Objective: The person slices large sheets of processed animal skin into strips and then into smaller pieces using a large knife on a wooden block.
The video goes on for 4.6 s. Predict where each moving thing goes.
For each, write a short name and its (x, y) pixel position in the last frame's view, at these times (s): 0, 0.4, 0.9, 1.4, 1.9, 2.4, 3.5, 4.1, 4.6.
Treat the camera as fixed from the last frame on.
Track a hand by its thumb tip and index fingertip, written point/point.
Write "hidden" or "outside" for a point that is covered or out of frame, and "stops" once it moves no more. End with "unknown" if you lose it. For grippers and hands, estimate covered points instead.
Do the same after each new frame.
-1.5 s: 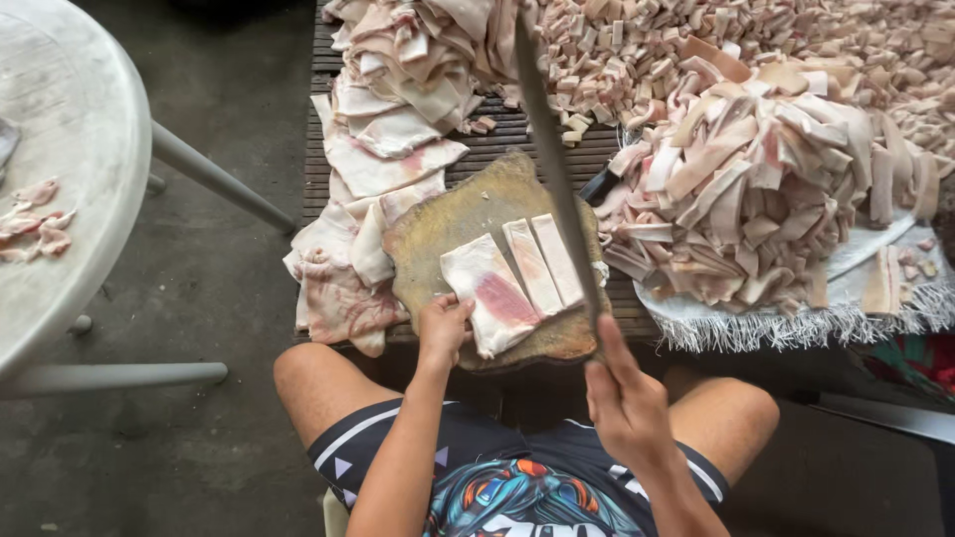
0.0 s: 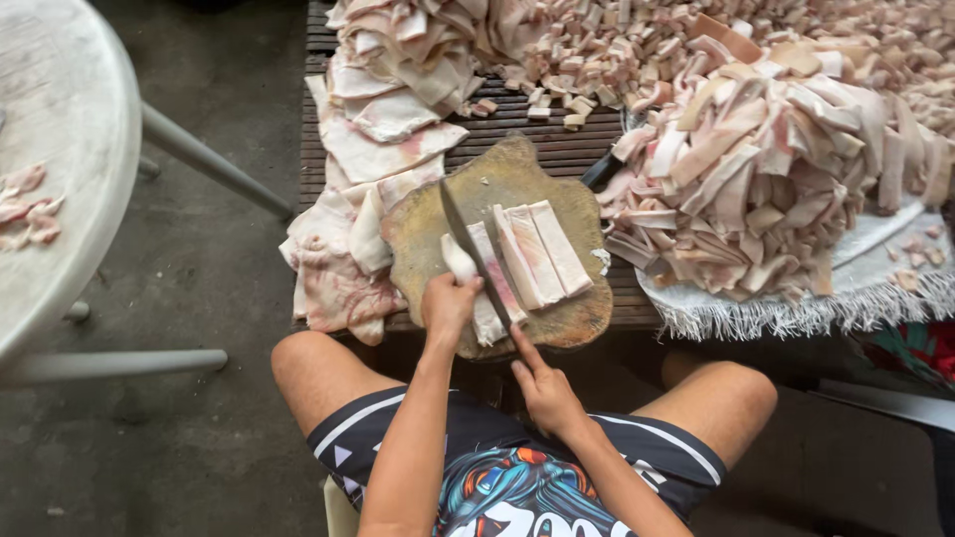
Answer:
large knife: (480, 272) (471, 270) (453, 262) (503, 226) (585, 236) (654, 252) (576, 239) (571, 231) (568, 208)
square skin sheet with pink patch: (483, 283) (500, 283) (500, 291) (496, 277) (518, 256) (512, 236) hidden hidden hidden
triangular skin sheet with red marks: (391, 152) (391, 152) (391, 152) (391, 152) (391, 152) (391, 152) (391, 152) (409, 130) (470, 195)
left hand: (482, 281)/(470, 289) (506, 318)/(511, 321) (513, 332)/(489, 304) (450, 307)/(443, 297) (519, 239)/(457, 234) (521, 260)/(484, 201) (387, 174)/(373, 172) (385, 140)/(379, 140) (455, 258)/(471, 244)
right hand: (518, 374)/(519, 332) (517, 377)/(518, 337) (504, 365)/(503, 345) (547, 393)/(562, 356) (592, 363)/(612, 320) (638, 361)/(662, 325) (570, 332)/(596, 294) (564, 320)/(588, 283) (558, 292)/(585, 253)

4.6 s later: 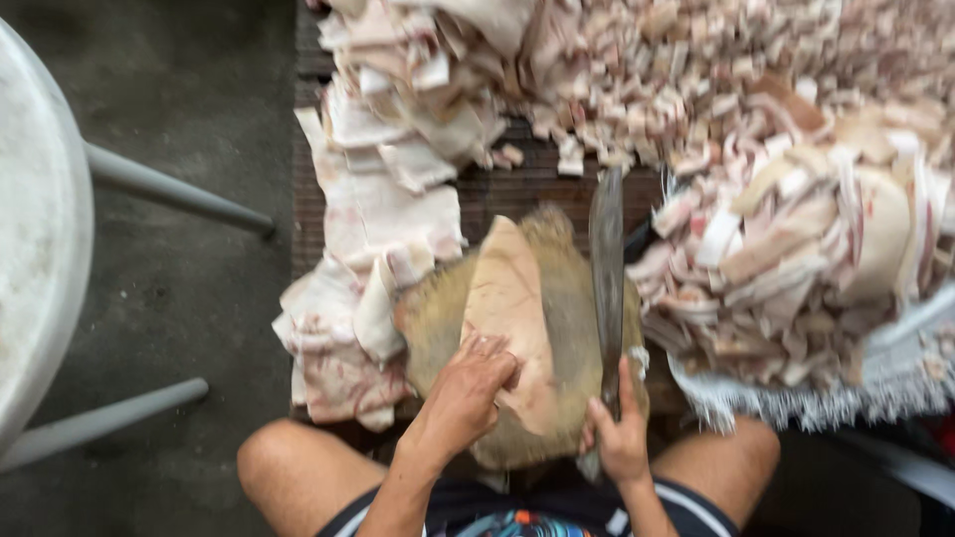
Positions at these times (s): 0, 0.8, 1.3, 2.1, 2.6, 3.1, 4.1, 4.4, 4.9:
large knife: (609, 298) (617, 377) (624, 379) (628, 382) (625, 379) (603, 380) (594, 394) (624, 385) (605, 374)
triangular skin sheet with red marks: (507, 313) (513, 352) (494, 394) (494, 367) (580, 460) (518, 390) (502, 370) (498, 368) (496, 377)
left hand: (482, 380)/(503, 367) (520, 387)/(523, 361) (574, 479)/(577, 452) (452, 316)/(400, 288) (546, 410)/(548, 382) (448, 364)/(442, 337) (434, 351)/(431, 325) (439, 356)/(436, 332) (432, 367)/(432, 338)
right hand: (592, 402)/(624, 355) (602, 478)/(636, 429) (606, 485)/(639, 434) (626, 475)/(640, 429) (626, 480)/(640, 432) (619, 501)/(633, 454) (615, 512)/(626, 463) outside/(658, 504) outside

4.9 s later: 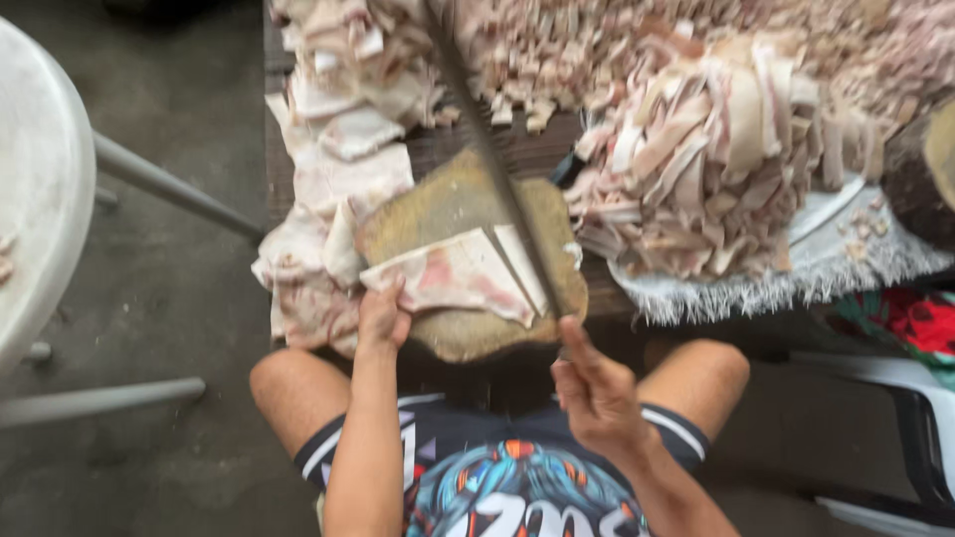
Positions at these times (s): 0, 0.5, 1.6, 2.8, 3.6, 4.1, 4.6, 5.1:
large knife: (507, 201) (507, 260) (486, 291) (454, 291) (470, 285) (476, 260) (464, 299) (497, 276)
triangular skin sheet with red marks: (454, 277) (448, 287) (444, 291) (432, 291) (458, 292) (458, 290) (469, 293) (473, 288)
left hand: (403, 282)/(401, 263) (404, 287)/(400, 268) (409, 303)/(404, 285) (409, 308)/(405, 294) (434, 295)/(437, 298) (430, 294)/(427, 302) (406, 302)/(402, 303) (458, 303)/(428, 277)
right hand: (560, 378)/(569, 331) (539, 358)/(539, 318) (524, 376)/(522, 338) (505, 383)/(501, 344) (519, 381)/(519, 341) (532, 382)/(530, 333) (515, 383)/(510, 341) (545, 389)/(545, 345)

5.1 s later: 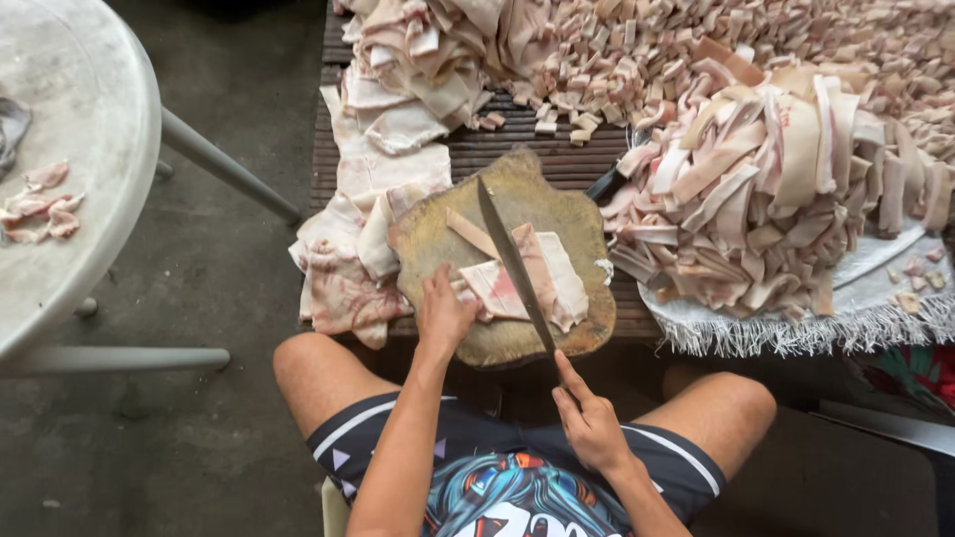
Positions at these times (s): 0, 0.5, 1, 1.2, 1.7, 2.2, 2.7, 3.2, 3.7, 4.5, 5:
large knife: (519, 280) (511, 303) (501, 287) (492, 267) (644, 273) (630, 259) (629, 273) (745, 258) (608, 242) (589, 252) (604, 251)
triangular skin sheet with red marks: (494, 289) (494, 290) (505, 289) (511, 283) (522, 284) (541, 271) (507, 268) (603, 191) hidden hidden hidden
wide skin sheet with narrow tail: (389, 170) (389, 170) (389, 170) (389, 170) (389, 170) (389, 170) (389, 170) (389, 170) (389, 170) (404, 107) (499, 224)
left hand: (477, 303)/(450, 275) (486, 284)/(464, 271) (502, 313)/(492, 302) (521, 341)/(509, 336) (500, 218)/(462, 208) (588, 268)/(523, 225) (514, 276)/(499, 251) (629, 178)/(619, 170) (413, 191)/(403, 182) (407, 96)/(410, 96) (468, 282)/(490, 255)
right hand: (557, 398)/(561, 354) (563, 409)/(560, 365) (544, 383)/(545, 341) (534, 360)/(535, 319) (639, 381)/(660, 343) (624, 367)/(646, 331) (625, 379)/(646, 341) (717, 363)/(701, 336) (637, 315)/(596, 320) (585, 307)/(594, 285) (599, 320)/(610, 299)

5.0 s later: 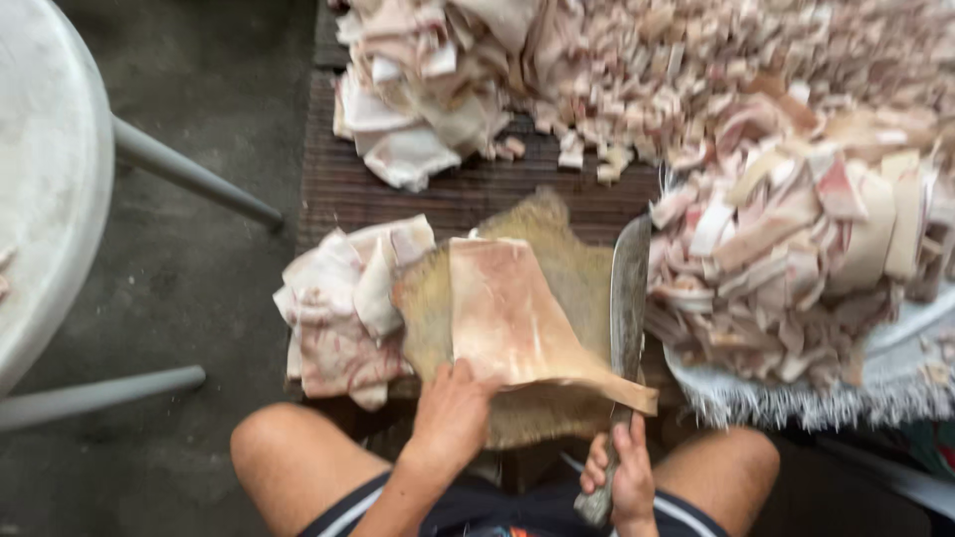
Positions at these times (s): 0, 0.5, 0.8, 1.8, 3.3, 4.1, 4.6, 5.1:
large knife: (627, 336) (629, 353) (620, 354) (594, 375) (589, 347) (548, 365) (829, 409) (573, 376)
wide skin sheet with narrow tail: (510, 321) (506, 334) (497, 336) (502, 361) (500, 368) (494, 374) (499, 374) (464, 363)
left hand: (470, 399)/(499, 363) (536, 367)/(502, 306) (552, 415)/(541, 350) (452, 348)/(449, 319) (447, 362)/(428, 319) (462, 359)/(450, 331) (452, 360)/(445, 342) (436, 356)/(417, 335)
right hand: (618, 426)/(629, 393) (626, 454)/(639, 414) (625, 452)/(635, 412) (618, 494)/(636, 455) outside/(644, 484) (575, 499)/(584, 453) outside (599, 485)/(608, 438)

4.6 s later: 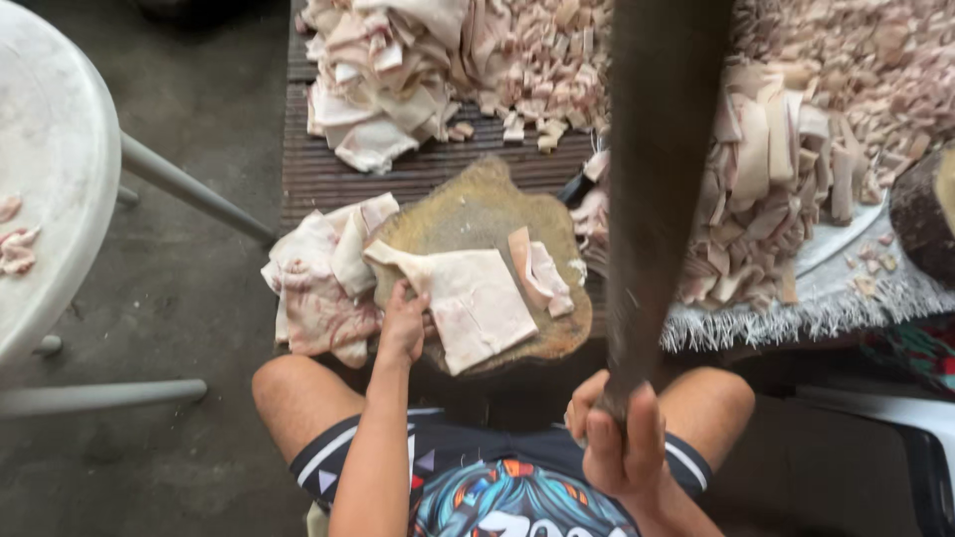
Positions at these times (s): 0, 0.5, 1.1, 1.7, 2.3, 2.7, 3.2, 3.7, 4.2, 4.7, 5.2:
large knife: (657, 209) (525, 287) (542, 266) (558, 278) (554, 264) (538, 208) (528, 273) (493, 280) (551, 226) (500, 271) (467, 278)
wide skin sheet with narrow tail: (470, 304) (440, 298) (464, 283) (534, 267) (501, 301) (485, 300) (477, 296) (463, 307) (453, 276) (447, 288) (449, 288)
left hand: (429, 294)/(423, 282) (416, 293)/(400, 278) (470, 292)/(424, 281) (525, 246)/(533, 243) (471, 305)/(477, 299) (447, 312)/(444, 299) (443, 309)/(438, 295) (441, 311)/(440, 298) (443, 291)/(431, 283) (426, 286)/(423, 281) (438, 309)/(431, 297)
right hand: (581, 406)/(603, 374) (553, 376)/(558, 336) (560, 354)/(569, 314) (567, 357)/(576, 318) (569, 356)/(576, 318) (590, 393)/(608, 345) (568, 372)/(572, 329) (525, 382)/(529, 343) (569, 348)/(578, 304) (531, 380)/(535, 338) (512, 374)/(510, 332)

